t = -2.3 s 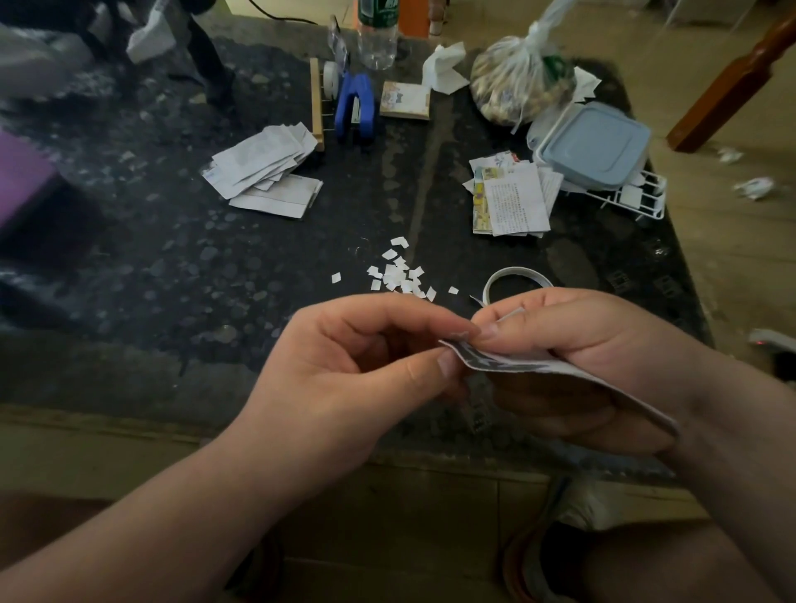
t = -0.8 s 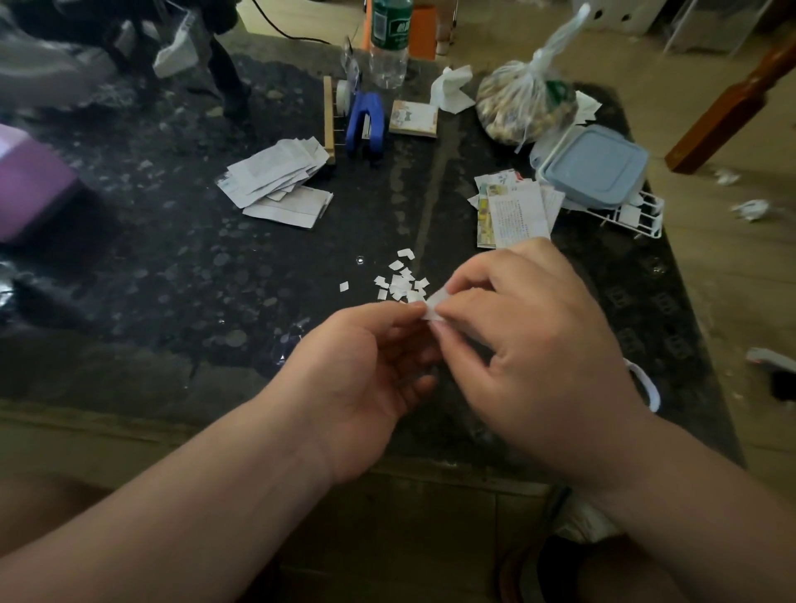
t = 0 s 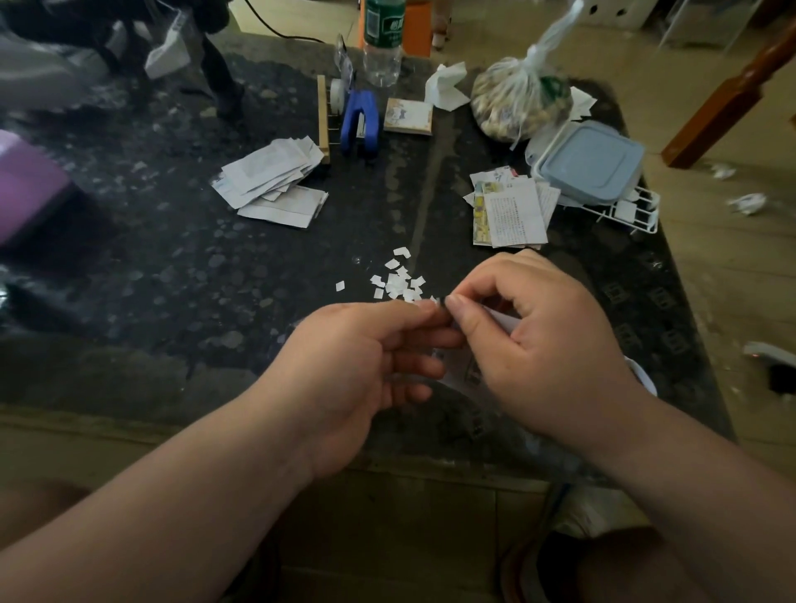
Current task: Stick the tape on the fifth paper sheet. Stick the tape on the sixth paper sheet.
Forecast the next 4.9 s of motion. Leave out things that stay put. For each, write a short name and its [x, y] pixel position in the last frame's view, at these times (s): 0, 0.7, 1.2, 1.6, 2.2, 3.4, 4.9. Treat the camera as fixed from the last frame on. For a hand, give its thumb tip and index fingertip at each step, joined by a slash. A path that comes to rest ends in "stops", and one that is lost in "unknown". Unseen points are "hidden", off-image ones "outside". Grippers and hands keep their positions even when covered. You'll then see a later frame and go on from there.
folded newspaper sheet with '15 体育' and KIA logo: [470, 357] [485, 378] [460, 361] [453, 383] [456, 398] stops
white tape roll: [522, 296] [522, 296] [522, 296] [522, 296] [466, 282] [521, 334] hidden
left hand: [430, 313]/[458, 324] [447, 288]/[438, 349] [432, 336]/[433, 357] [434, 289]/[412, 329] [420, 295]/[420, 281] [478, 284]/[493, 274] [464, 321]/[477, 319]
right hand: [458, 296]/[458, 311] [464, 299]/[456, 314] [471, 316]/[472, 344] [442, 349]/[459, 353] [470, 305]/[479, 314] [475, 278]/[454, 294] [462, 280]/[465, 299]

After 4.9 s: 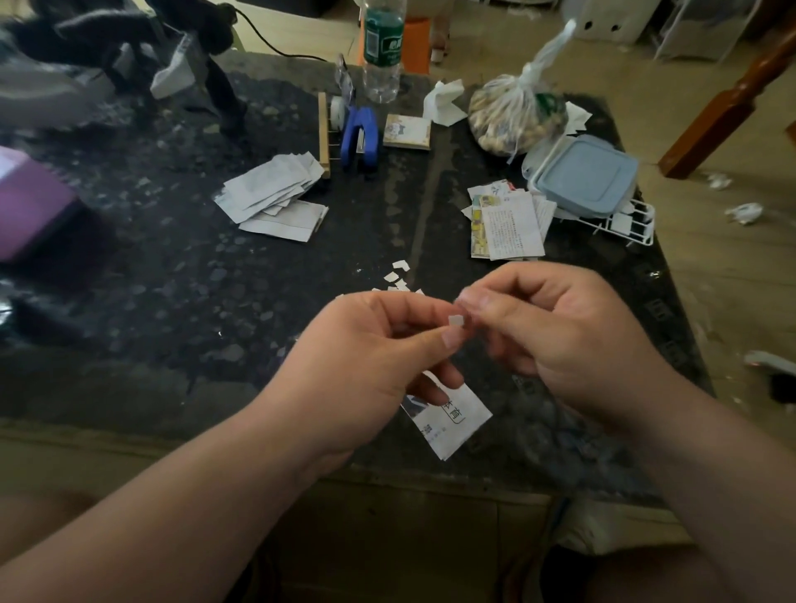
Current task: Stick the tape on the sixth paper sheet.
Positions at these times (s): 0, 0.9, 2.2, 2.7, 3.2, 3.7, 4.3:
small white piece of tape: [456, 321] [487, 313] hidden hidden hidden hidden [467, 328]
left hand: [460, 336]/[473, 334] [482, 339]/[504, 327] [483, 402]/[506, 349] [483, 402]/[500, 353] [479, 398]/[502, 353] [481, 402]/[502, 351] [450, 378]/[476, 352]
right hand: [458, 296]/[461, 315] [518, 293]/[527, 305] [495, 339]/[493, 354] [495, 336]/[490, 351] [494, 336]/[488, 351] [493, 334]/[483, 347] [470, 328]/[475, 341]

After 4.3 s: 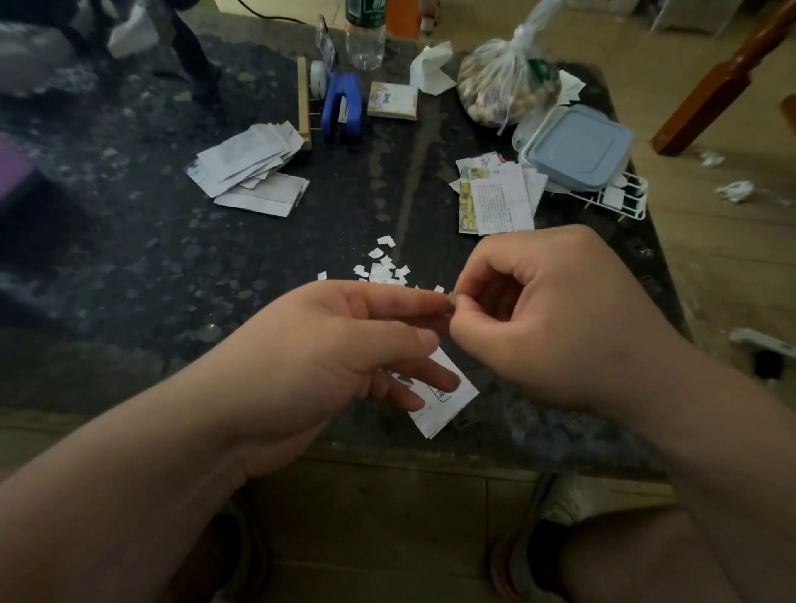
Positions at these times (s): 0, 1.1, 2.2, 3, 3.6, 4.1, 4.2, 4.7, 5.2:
folded newspaper sheet with '15 体育' and KIA logo: [438, 395] [438, 395] [494, 303] [452, 302] [458, 309] [448, 292] [447, 290] [482, 344] [528, 347]
left hand: [432, 353]/[460, 326] [327, 315]/[335, 291] [442, 332]/[434, 283] [411, 293]/[393, 252] [419, 291]/[399, 246] [404, 280]/[383, 242] [404, 279]/[383, 241] [449, 326]/[431, 272] [442, 342]/[478, 309]
right hand: [454, 301]/[459, 314] [395, 335]/[418, 305] [517, 295]/[496, 321] [511, 260]/[488, 328] [511, 255]/[500, 307] [481, 336]/[487, 364] [483, 341]/[494, 367] [453, 312]/[451, 324] [494, 308]/[468, 334]

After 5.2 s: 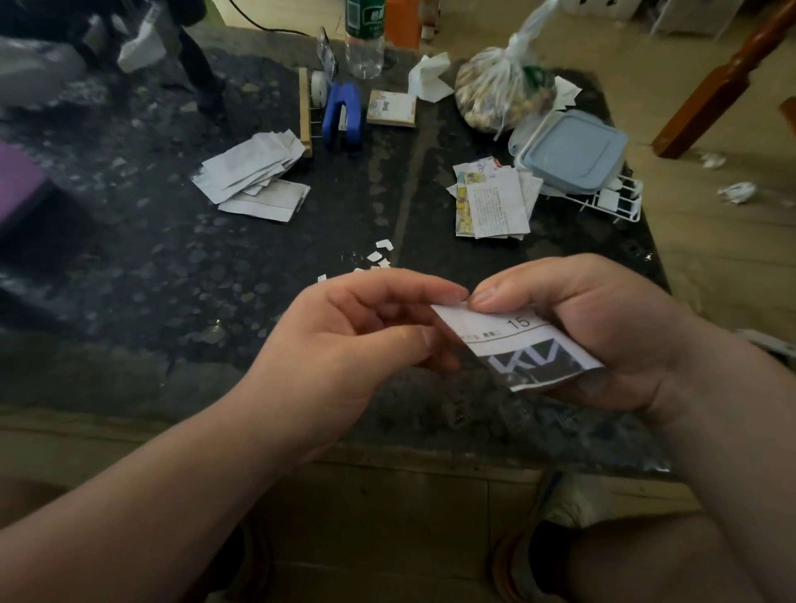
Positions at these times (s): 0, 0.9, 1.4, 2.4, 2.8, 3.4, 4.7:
folded newspaper sheet with '15 体育' and KIA logo: [517, 344] [525, 353] [499, 303] [424, 310] [440, 326] [467, 352] [423, 351]
left hand: [432, 339]/[466, 307] [452, 342]/[467, 306] [428, 297]/[434, 318] [411, 312]/[428, 305] [390, 295]/[435, 304] [373, 239]/[349, 298] [370, 312]/[388, 321]
right hand: [481, 306]/[456, 331] [482, 321]/[457, 343] [505, 204]/[480, 260] [411, 308]/[422, 305] [431, 283]/[431, 295] [451, 276]/[443, 290] [427, 321]/[432, 336]

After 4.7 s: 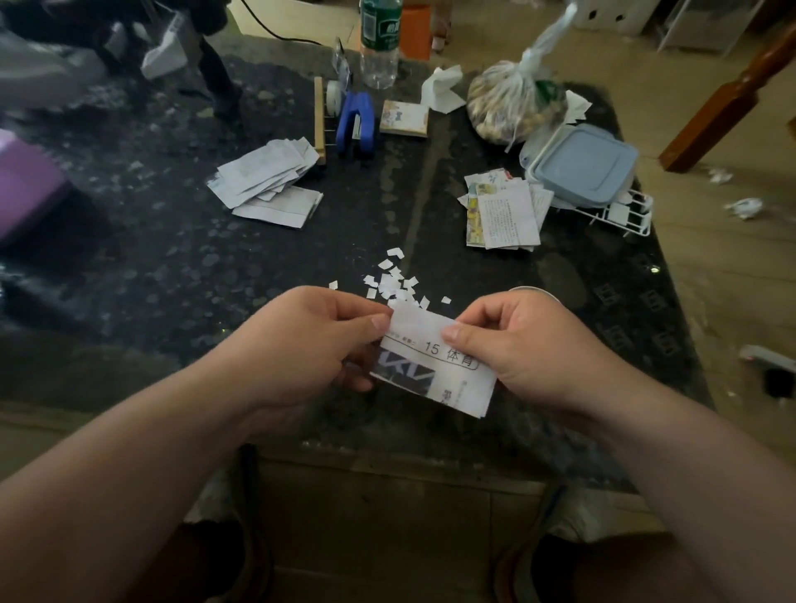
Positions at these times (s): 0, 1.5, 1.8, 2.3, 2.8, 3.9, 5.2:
folded newspaper sheet with '15 体育' and KIA logo: [435, 361] [419, 352] [412, 353] [382, 323] [242, 279] [224, 305] [469, 334]
folded newspaper sheet with bold headline and thin line: [281, 206] [281, 206] [281, 206] [281, 206] [281, 206] [260, 207] [526, 325]
left hand: [383, 321]/[401, 330] [330, 268]/[314, 312] [242, 249]/[221, 280] [296, 296]/[286, 311] [219, 259]/[223, 258] [214, 262]/[214, 270] [503, 321]/[506, 318]
right hand: [440, 330]/[444, 346] [422, 338]/[436, 291] [410, 361]/[411, 312] [378, 314]/[372, 333] [290, 221]/[302, 215] [274, 188]/[279, 202] [543, 290]/[515, 280]

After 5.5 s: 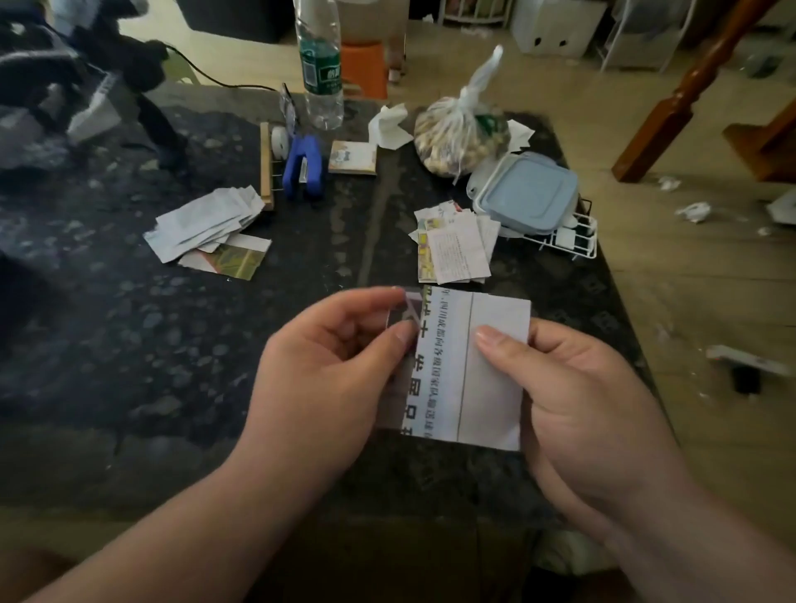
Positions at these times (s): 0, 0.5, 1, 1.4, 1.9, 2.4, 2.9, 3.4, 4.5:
folded newspaper sheet with '15 体育' and KIA logo: [398, 367] [387, 341] [376, 315] [382, 311] [379, 346] hidden hidden hidden hidden
folded newspaper sheet with bold headline and thin line: [465, 368] [427, 380] [425, 387] [430, 375] [431, 388] [430, 390] [433, 394] [435, 396] [436, 379]
left hand: [414, 335]/[413, 293] [409, 350]/[404, 320] [378, 323]/[392, 330] [391, 326]/[413, 333] [375, 304]/[412, 327] [381, 308]/[419, 298] [387, 319]/[424, 303] [389, 325]/[416, 323] [389, 342]/[394, 300]
right hand: [483, 335]/[455, 326] [440, 349]/[417, 342] [417, 340]/[395, 331] [436, 332]/[407, 316] [442, 340]/[401, 326] [443, 342]/[404, 326] [442, 346]/[401, 331] [436, 335]/[404, 330] [458, 327]/[445, 348]

